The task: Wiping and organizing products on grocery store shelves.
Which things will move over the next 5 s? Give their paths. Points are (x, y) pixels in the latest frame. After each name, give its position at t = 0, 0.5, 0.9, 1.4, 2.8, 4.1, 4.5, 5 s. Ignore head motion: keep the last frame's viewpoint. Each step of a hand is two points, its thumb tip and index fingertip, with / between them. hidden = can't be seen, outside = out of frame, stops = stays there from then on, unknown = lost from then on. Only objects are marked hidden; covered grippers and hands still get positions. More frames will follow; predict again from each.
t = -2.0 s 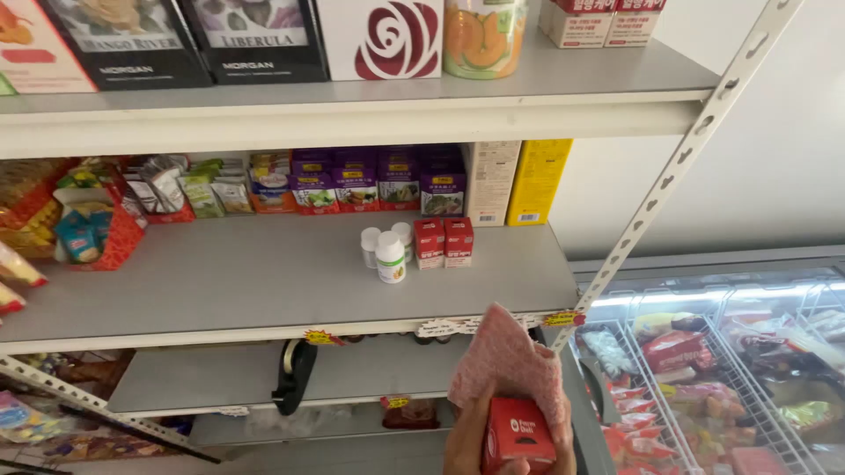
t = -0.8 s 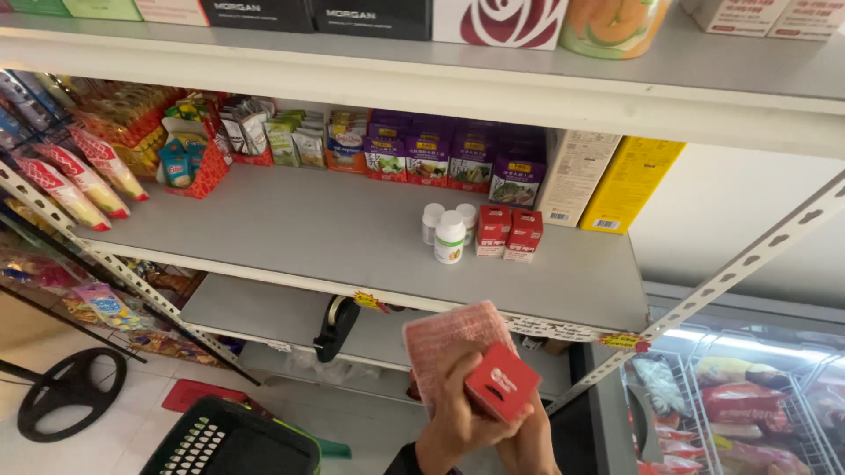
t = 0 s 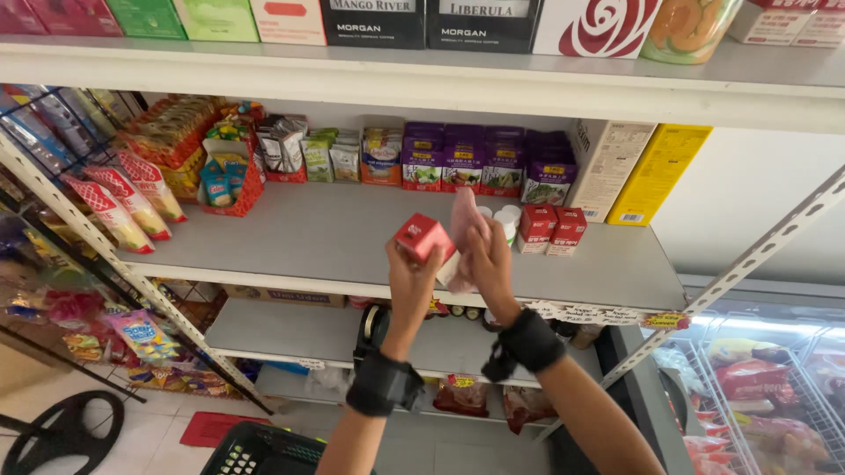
small red and white box: (426, 245) (424, 237) (487, 244) outside outside outside outside outside
left hand: (436, 247)/(410, 230) (413, 231)/(410, 209) (476, 246)/(469, 212) outside outside outside outside outside
right hand: (473, 229)/(476, 217) (451, 233)/(433, 218) (500, 267)/(510, 221) outside outside outside outside outside

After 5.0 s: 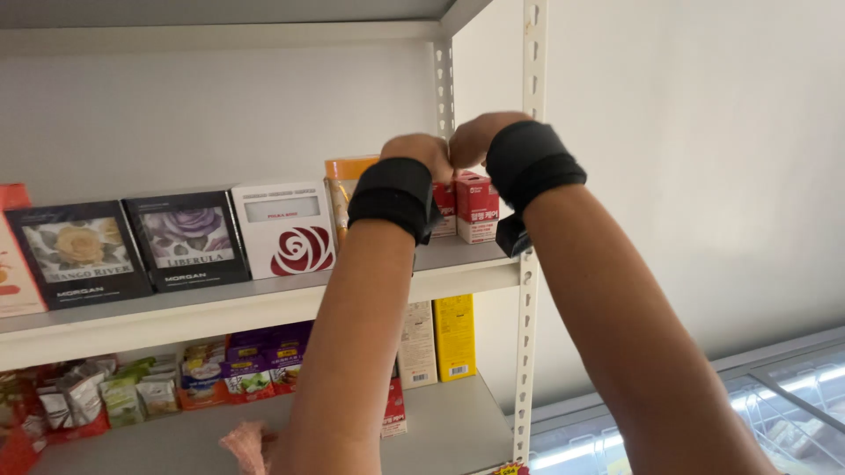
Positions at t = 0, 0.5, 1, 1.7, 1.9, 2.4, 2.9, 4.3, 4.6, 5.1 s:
pink cleaning cloth: (250, 449) (250, 449) (250, 449) (250, 449) (250, 449) (250, 449) (250, 449) outside outside outside
small red and white box: (393, 406) (393, 406) (393, 406) (408, 376) (411, 367) (409, 403) outside outside outside outside
right hand: (460, 167)/(468, 159) (396, 224)/(389, 216) (386, 394)/(378, 376) (411, 391)/(409, 356) (413, 384)/(414, 356) (423, 417)/(421, 386) (305, 445)/(297, 430) outside outside outside

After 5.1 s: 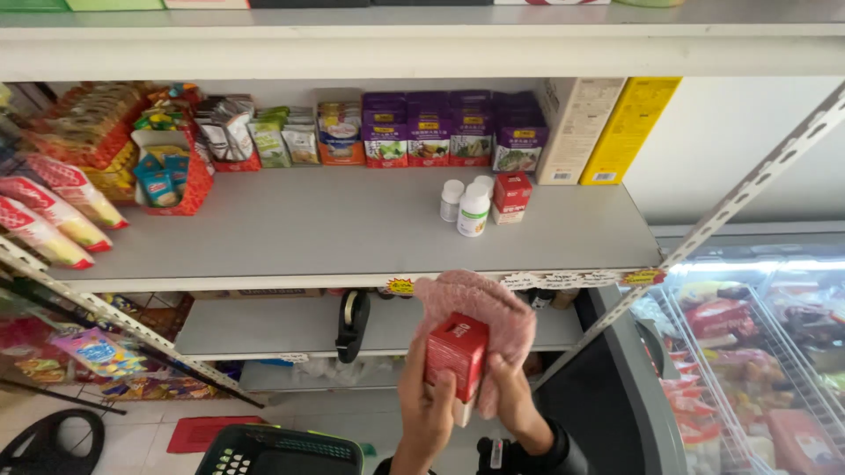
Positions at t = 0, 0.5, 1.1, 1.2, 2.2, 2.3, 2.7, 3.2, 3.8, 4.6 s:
pink cleaning cloth: (488, 314) (512, 371) (578, 355) (592, 357) (612, 344) (581, 362) (624, 350) (502, 350) (447, 270) hidden
small red and white box: (456, 360) (472, 366) (549, 367) (564, 365) (599, 325) (581, 327) (599, 398) (461, 342) (410, 275) (405, 222)
left hand: (440, 365)/(419, 323) (485, 387)/(449, 322) (574, 390)/(529, 330) (596, 396)/(541, 328) (606, 342)/(596, 317) (585, 338)/(580, 314) (603, 377)/(594, 349) (453, 356)/(436, 322) (431, 293)/(382, 260) (423, 239)/(380, 207)
right hand: (492, 358)/(487, 318) (516, 378)/(495, 343) (556, 384)/(565, 363) (567, 382)/(568, 365) (617, 395)/(620, 345) (591, 387)/(587, 357) (639, 380)/(607, 340) (514, 356)/(481, 343) (454, 260)/(438, 250) (415, 222)/(420, 187)

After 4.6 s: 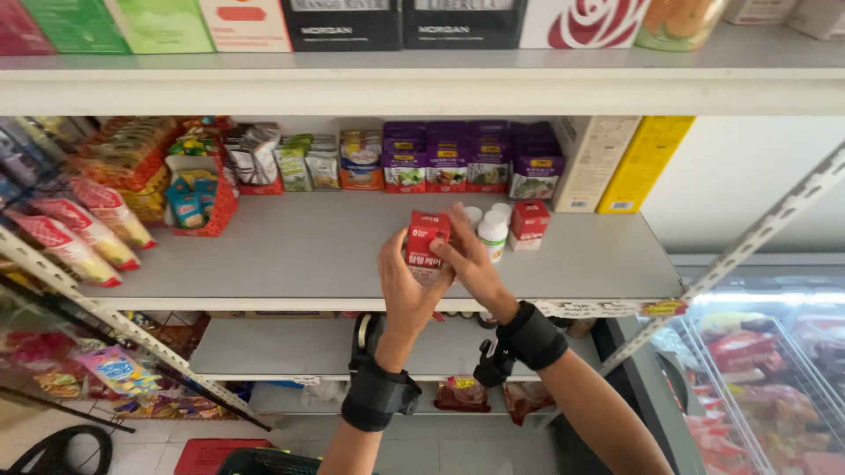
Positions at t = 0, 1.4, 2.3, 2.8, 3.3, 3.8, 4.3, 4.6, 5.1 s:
pink cleaning cloth: hidden hidden (472, 253) (472, 253) (472, 253) (472, 253) (472, 253) (451, 234) (501, 267)
small red and white box: (428, 245) outside outside outside outside stops
left hand: (446, 263)/(405, 231) outside outside outside outside outside (457, 277)/(451, 258) (458, 288)/(452, 267) (504, 325)/(490, 288)
right hand: (438, 246)/(443, 211) outside outside outside outside outside (496, 274)/(493, 256) (471, 266)/(477, 254) (507, 305)/(503, 278)

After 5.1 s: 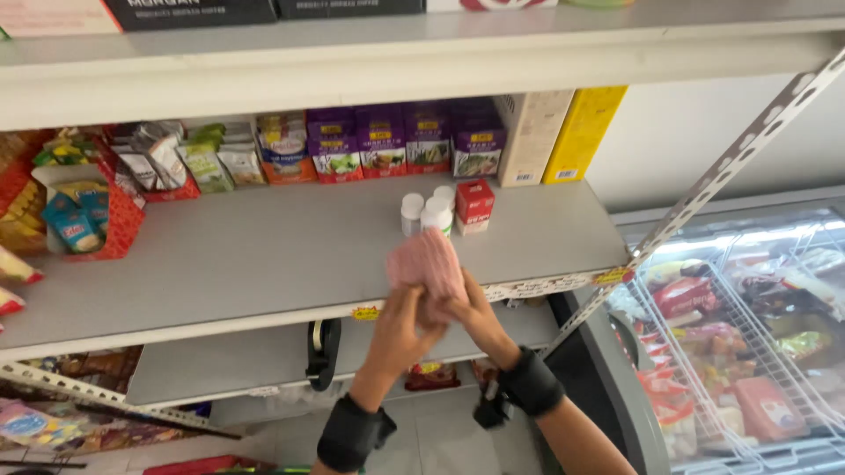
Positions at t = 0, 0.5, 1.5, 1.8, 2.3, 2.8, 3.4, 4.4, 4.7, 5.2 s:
pink cleaning cloth: (428, 270) (558, 187) (575, 265) (552, 340) (507, 395) (524, 406) (516, 377) (556, 369) (567, 389) (534, 310)
small red and white box: (473, 207) (484, 198) (545, 289) (518, 328) (464, 400) (484, 411) (476, 417) (506, 390) (497, 371) (528, 389)
left hand: (444, 322)/(426, 284) (500, 227)/(497, 189) (556, 286)/(544, 263) (514, 323)/(501, 291) (451, 400)/(441, 348) (489, 431)/(448, 363) (447, 429)/(455, 366) (516, 431)/(466, 329) (504, 435)/(462, 300) (560, 447)/(496, 349)
right hand: (448, 297)/(442, 269) (551, 196)/(540, 196) (575, 281)/(547, 263) (543, 357)/(525, 343) (503, 418)/(493, 392) (507, 430)/(514, 385) (508, 416)/(507, 386) (541, 401)/(559, 339) (546, 443)/(545, 348) (554, 354)/(529, 332)

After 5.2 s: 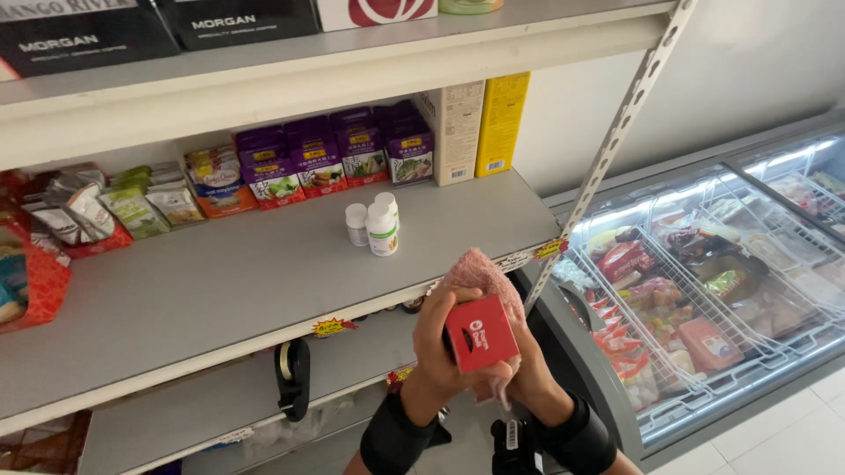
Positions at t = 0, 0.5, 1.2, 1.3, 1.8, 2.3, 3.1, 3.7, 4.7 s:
pink cleaning cloth: (483, 281) (487, 336) (409, 281) (381, 243) (385, 262) stops
small red and white box: (479, 334) (449, 338) (386, 310) (355, 295) (343, 270) (577, 172) outside outside outside
left hand: (516, 381)/(447, 303) (483, 353)/(424, 291) (408, 306)/(360, 275) (374, 290)/(327, 268) (341, 259)/(314, 246) (601, 207)/(568, 138) outside outside outside
right hand: (508, 317)/(485, 305) (509, 342)/(495, 303) (408, 288)/(410, 274) (382, 258)/(384, 242) (371, 309)/(356, 236) (588, 204)/(575, 147) outside outside outside

